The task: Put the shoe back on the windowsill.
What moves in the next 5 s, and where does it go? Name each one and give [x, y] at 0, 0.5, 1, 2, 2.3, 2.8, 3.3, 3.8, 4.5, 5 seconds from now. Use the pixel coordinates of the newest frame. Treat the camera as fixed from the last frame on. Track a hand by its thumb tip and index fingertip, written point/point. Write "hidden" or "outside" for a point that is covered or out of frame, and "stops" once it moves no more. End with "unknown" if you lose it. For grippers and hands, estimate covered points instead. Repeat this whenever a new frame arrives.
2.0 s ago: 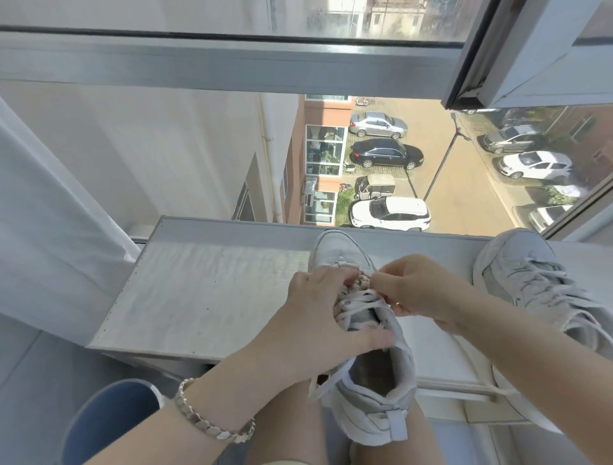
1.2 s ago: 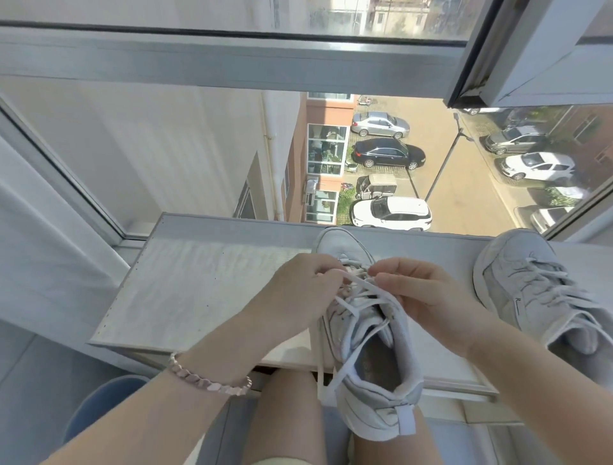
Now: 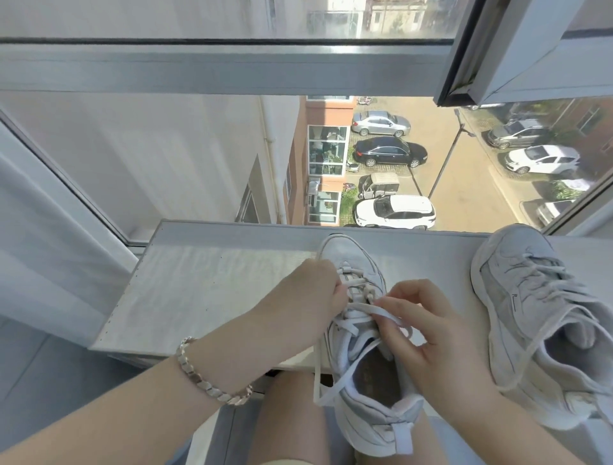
white sneaker with laces: [367, 345] [366, 345] [364, 347] [363, 340] [363, 341] [363, 340] [367, 343] [368, 343] [360, 324] [360, 323]
left hand: [341, 277]/[331, 294] [337, 275]/[336, 289] [337, 280]/[340, 302] [332, 277]/[341, 279] [366, 309]/[356, 272] [368, 305]/[367, 301] [364, 284]/[375, 278] [380, 295]/[372, 298] [365, 294]/[354, 286] [336, 267]/[342, 280]
right hand: [380, 312]/[369, 296] [379, 312]/[366, 302] [386, 335]/[363, 347] [333, 296]/[338, 298] [346, 283]/[343, 297] [385, 291]/[388, 298] [374, 313]/[381, 313] [368, 316]/[379, 313] [362, 296]/[365, 300] [357, 284]/[356, 283]

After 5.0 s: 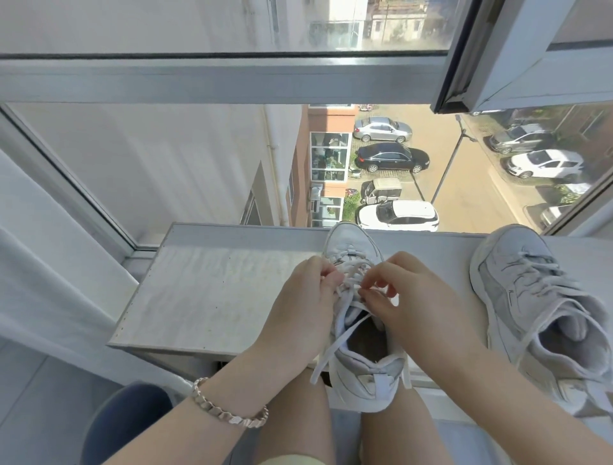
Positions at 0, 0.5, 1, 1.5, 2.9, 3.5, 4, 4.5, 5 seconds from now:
left hand: [339, 266]/[344, 277] [358, 308]/[357, 298] [357, 300]/[350, 299] [355, 301]/[349, 306] [366, 286]/[334, 289] [376, 255]/[362, 269] [367, 290]/[363, 294] [358, 287]/[355, 298] [359, 296]/[345, 263]
right hand: [359, 281]/[357, 281] [354, 304]/[356, 306] [340, 280]/[344, 291] [360, 286]/[362, 305] [378, 287]/[369, 286] [383, 301]/[392, 299] [375, 298]/[397, 310] [370, 297]/[394, 308] [357, 293]/[375, 288]

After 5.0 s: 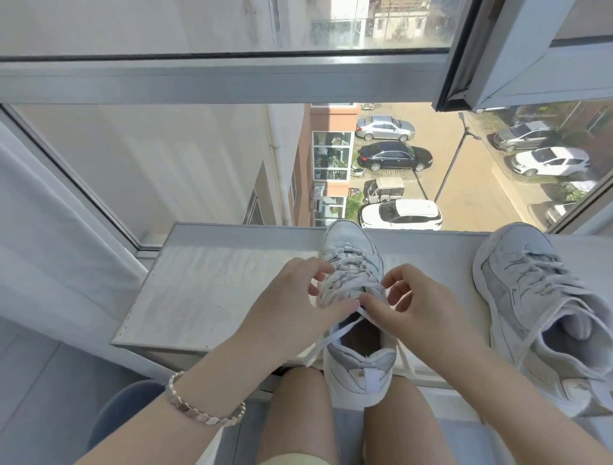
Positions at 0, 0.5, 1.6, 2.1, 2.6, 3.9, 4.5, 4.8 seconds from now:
white sneaker with laces: [356, 314] [361, 297] [360, 292] [365, 295] [364, 291] [362, 289] [364, 291] [372, 293]
left hand: [360, 295]/[346, 261] [353, 268]/[347, 266] [335, 272]/[344, 257] [354, 260]/[351, 249] [358, 241]/[357, 247] [351, 263]/[348, 263] [351, 264]/[357, 256] [373, 272]/[373, 276]
right hand: [359, 291]/[377, 286] [373, 272]/[380, 261] [390, 273]/[392, 288] [384, 260]/[383, 264] [377, 251]/[380, 259] [351, 286]/[352, 303] [366, 290]/[366, 318] [376, 286]/[395, 287]

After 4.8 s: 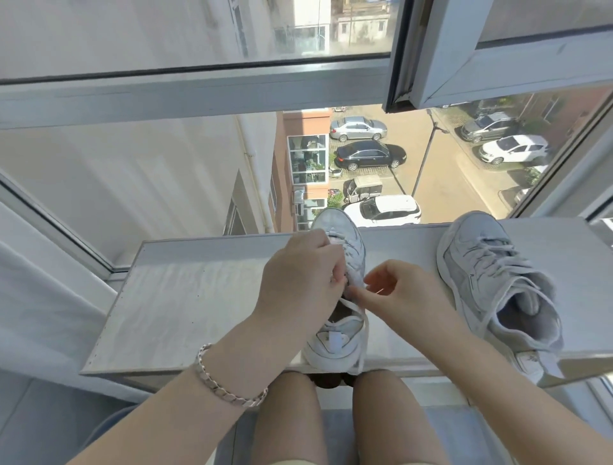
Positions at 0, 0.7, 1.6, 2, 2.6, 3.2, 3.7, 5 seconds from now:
white sneaker with laces: [340, 291] [325, 299] [320, 303] [318, 303] [320, 302] [315, 298] stops
left hand: [339, 272]/[337, 276] [306, 264]/[314, 273] [313, 262]/[323, 261] [273, 252]/[265, 271] [273, 248]/[263, 249] [310, 284]/[306, 284] [314, 278]/[306, 274] [313, 272]/[311, 262]
right hand: [343, 284]/[362, 284] [343, 285]/[358, 294] [405, 169]/[402, 186] [362, 252]/[363, 249] [310, 251]/[314, 262] [301, 269]/[304, 271] [308, 276]/[308, 280] [331, 300]/[337, 315]

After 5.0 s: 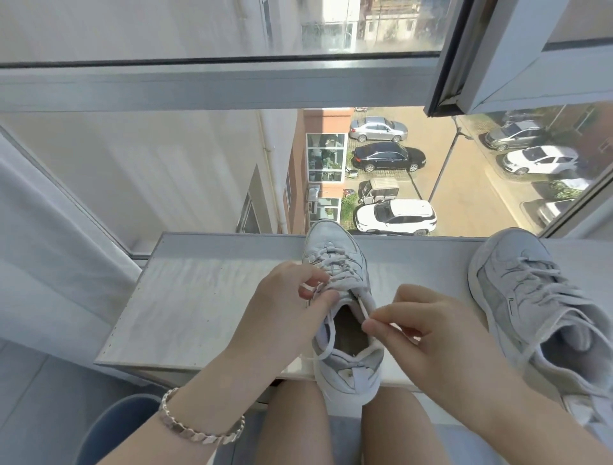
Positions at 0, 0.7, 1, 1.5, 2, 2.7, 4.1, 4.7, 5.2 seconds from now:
white sneaker with laces: [343, 313] [345, 316] [344, 324] [348, 324] [349, 326] [348, 323] [342, 321] [348, 326] [347, 325]
left hand: [340, 284]/[338, 273] [325, 306]/[308, 326] [332, 175]/[319, 231] [369, 203]/[375, 203] [360, 209]/[356, 245] [259, 204]/[249, 212] [329, 257]/[324, 267] [326, 271]/[320, 283] [325, 242]/[327, 240]
right hand: [363, 320]/[367, 336] [441, 235]/[421, 221] [327, 251]/[318, 230] [357, 197]/[353, 217] [372, 234]/[370, 259] [472, 164]/[478, 208] [376, 239]/[374, 265] [338, 259]/[330, 269] [335, 259]/[329, 281]

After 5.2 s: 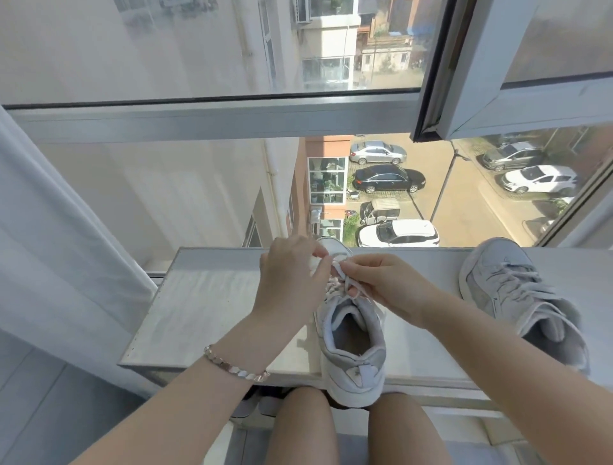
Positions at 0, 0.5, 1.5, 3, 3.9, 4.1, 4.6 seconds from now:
left hand: [327, 250]/[329, 248] [351, 285]/[347, 290] [355, 291]/[347, 299] [304, 298]/[305, 319] [329, 267]/[329, 276] [357, 266]/[357, 269] [355, 323]/[336, 314]
right hand: [336, 265]/[331, 285] [337, 268]/[346, 257] [359, 294]/[336, 288] [392, 288]/[427, 304] [356, 312]/[383, 331] [344, 307]/[374, 340] [346, 307]/[344, 288]

